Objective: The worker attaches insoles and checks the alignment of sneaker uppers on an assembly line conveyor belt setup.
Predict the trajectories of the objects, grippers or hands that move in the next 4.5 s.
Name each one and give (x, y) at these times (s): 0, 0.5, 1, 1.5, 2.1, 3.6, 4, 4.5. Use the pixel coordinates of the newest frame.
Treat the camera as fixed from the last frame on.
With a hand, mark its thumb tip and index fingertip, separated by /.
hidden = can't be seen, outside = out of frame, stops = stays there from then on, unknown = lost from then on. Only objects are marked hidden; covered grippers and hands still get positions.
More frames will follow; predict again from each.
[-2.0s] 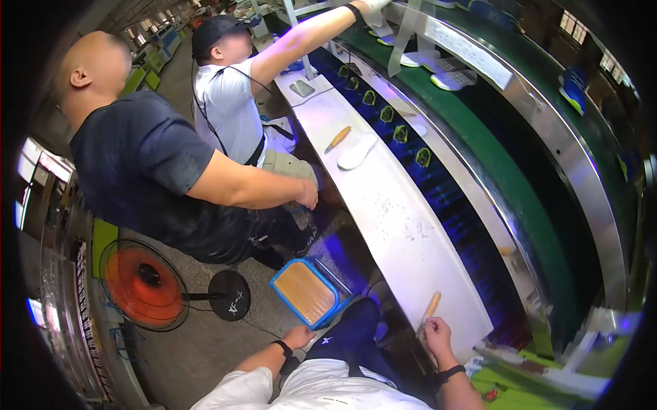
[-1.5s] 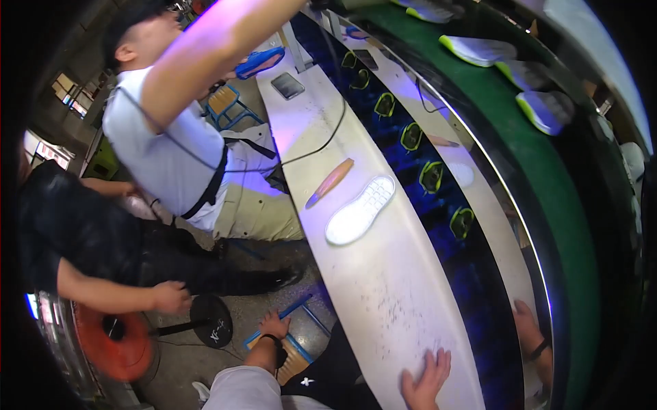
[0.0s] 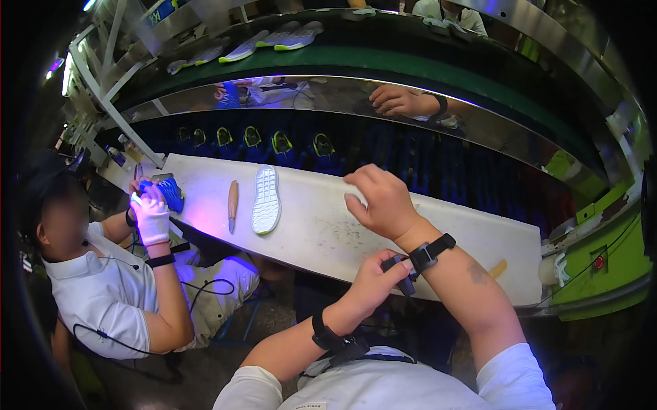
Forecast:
blue sneaker upper: (199, 138) (199, 138) (199, 138) (214, 134) (239, 127) (387, 249) (379, 235) (388, 258)
white and lime sole: (244, 47) (244, 47) (244, 47) (244, 47) (244, 47) (244, 47) (244, 47) (184, 64)
white and lime sole: (277, 35) (277, 35) (277, 35) (277, 35) (277, 35) (269, 38) (382, 52) (382, 52)
white and lime sole: (299, 37) (299, 37) (299, 37) (299, 37) (299, 37) (295, 41) (438, 66) (438, 66)
left hand: (409, 261)/(409, 257) (426, 276)/(422, 259) (235, 138)/(233, 148) (194, 146)/(195, 145) (237, 129)/(230, 133) (272, 61)/(271, 56) (343, 52)/(342, 37) (219, 71)/(216, 67)
right hand: (353, 191)/(354, 177) (365, 187)/(366, 174) (394, 243)/(391, 210) (392, 247)/(391, 215) (397, 240)/(393, 208) (403, 293)/(406, 252) (400, 279)/(403, 238) (395, 289)/(406, 247)

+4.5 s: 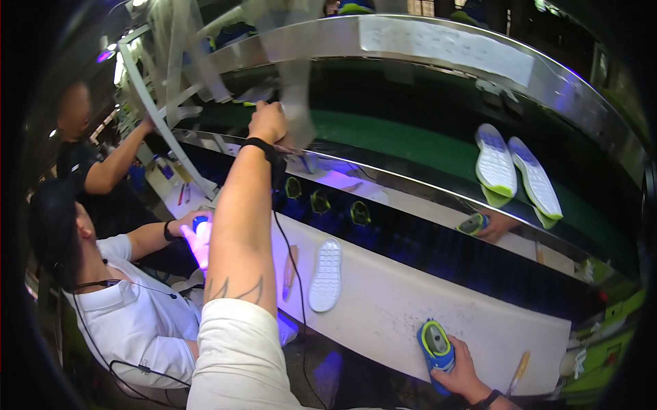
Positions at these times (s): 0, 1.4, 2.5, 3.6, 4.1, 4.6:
blue sneaker upper: (437, 351) (429, 354) (403, 345) (483, 382) (465, 391) (462, 392)
white and lime sole: (257, 98) (461, 364) (501, 385) (473, 403) outside outside
left hand: (297, 117)/(293, 110) (404, 394)/(414, 381) (397, 309)/(410, 301) (460, 409)/(457, 385) outside outside
right hand: (434, 374)/(454, 339) outside (506, 392)/(510, 384) (485, 399)/(476, 399) outside outside

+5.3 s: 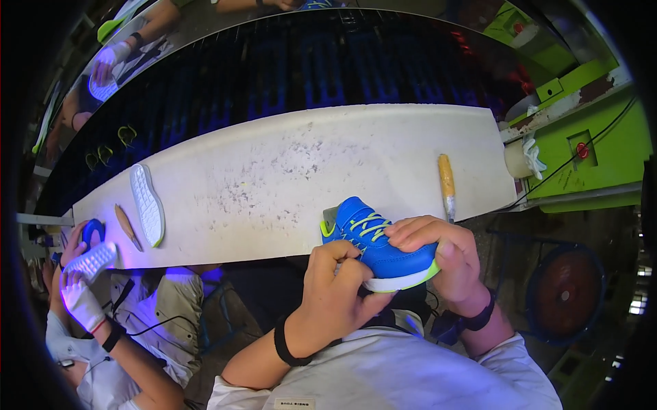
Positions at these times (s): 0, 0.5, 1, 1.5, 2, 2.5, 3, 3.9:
blue sneaker upper: (376, 244) (404, 247) (311, 274) (323, 266) (310, 262) (311, 253) (281, 252) (253, 214)
white and lime sole: (400, 279) (408, 273) (322, 316) (339, 319) (329, 297) (336, 293) (287, 282) (297, 200)
left hand: (388, 290)/(364, 280) (393, 274)/(391, 206) (329, 339)/(293, 297) (352, 348)/(308, 303) (336, 325)/(307, 286) (329, 314)/(312, 289) (274, 282)/(264, 253) (282, 246)/(255, 200)
right hand: (447, 244)/(400, 247) (429, 271)/(406, 242) (334, 315)/(349, 279) (337, 320)/(357, 300) (332, 301)/(344, 273) (331, 295)/(345, 278) (306, 276)/(311, 248) (275, 223)/(256, 181)

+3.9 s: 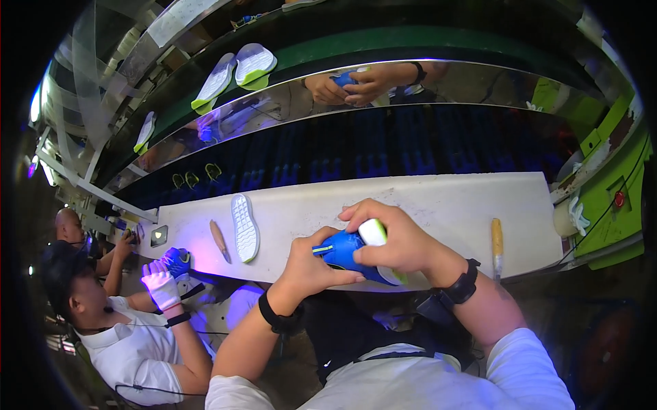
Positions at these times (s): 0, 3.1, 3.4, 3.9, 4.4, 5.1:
blue sneaker upper: (214, 174) (250, 143) (324, 223) (311, 250) (360, 259) (409, 278)
white and lime sole: (214, 82) (214, 82) (209, 89) (339, 215) (452, 297) (419, 318)
left hand: (360, 279)/(345, 242) (258, 143)/(260, 148) (315, 227)/(315, 229) (354, 291)/(345, 258) (363, 252)/(359, 233) (411, 331)/(395, 316)
right hand: (361, 259)/(352, 227) (250, 17)/outside (201, 127)/(195, 109) (364, 221)/(361, 189) (460, 292)/(455, 288) (421, 326)/(435, 311)

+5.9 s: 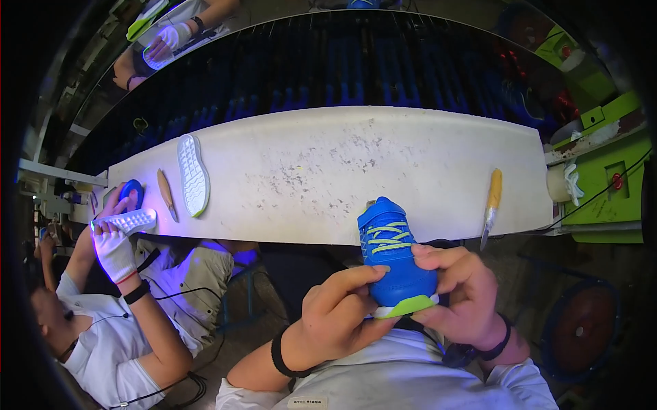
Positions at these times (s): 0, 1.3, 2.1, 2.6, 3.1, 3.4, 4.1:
blue sneaker upper: (393, 254) (395, 204) (369, 257) (357, 246) (347, 241) (316, 236) (340, 228)
white and lime sole: (407, 306) (430, 251) (374, 315) (366, 281) (348, 280) (316, 268) (379, 222)
left hand: (394, 311)/(371, 306) (424, 277)/(407, 224) (386, 329)/(362, 287) (366, 309)/(343, 267) (341, 301)/(319, 273) (304, 266)/(297, 243) (361, 255)/(344, 201)
right hand: (413, 315)/(434, 283) (524, 251)/(441, 191) (374, 316)/(400, 293) (367, 286)/(386, 259) (352, 281)/(370, 254) (334, 272)/(339, 242) (363, 260)/(341, 194)

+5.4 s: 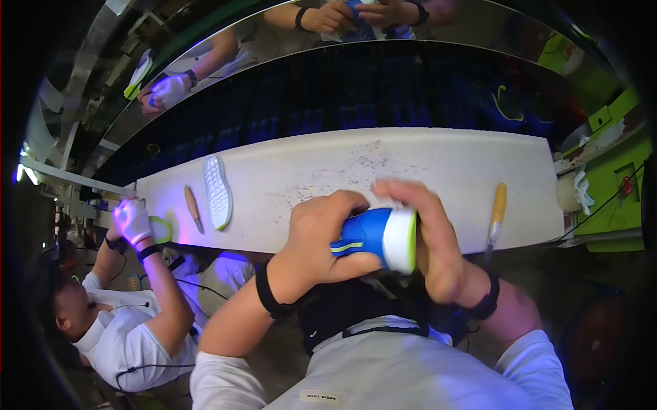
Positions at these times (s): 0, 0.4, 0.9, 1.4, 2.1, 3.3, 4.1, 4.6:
blue sneaker upper: (363, 236) (332, 243) hidden hidden hidden hidden hidden hidden
white and lime sole: (401, 241) (341, 273) hidden hidden hidden hidden hidden hidden
left hand: (388, 264)/(358, 213) (334, 286)/(313, 243) (321, 278)/(319, 252) (322, 284)/(320, 271) (378, 306)/(378, 295) (300, 347)/(298, 345) (311, 354)/(302, 342) (261, 373)/(258, 357)
right hand: (436, 294)/(387, 187) (366, 270)/(362, 223) unknown

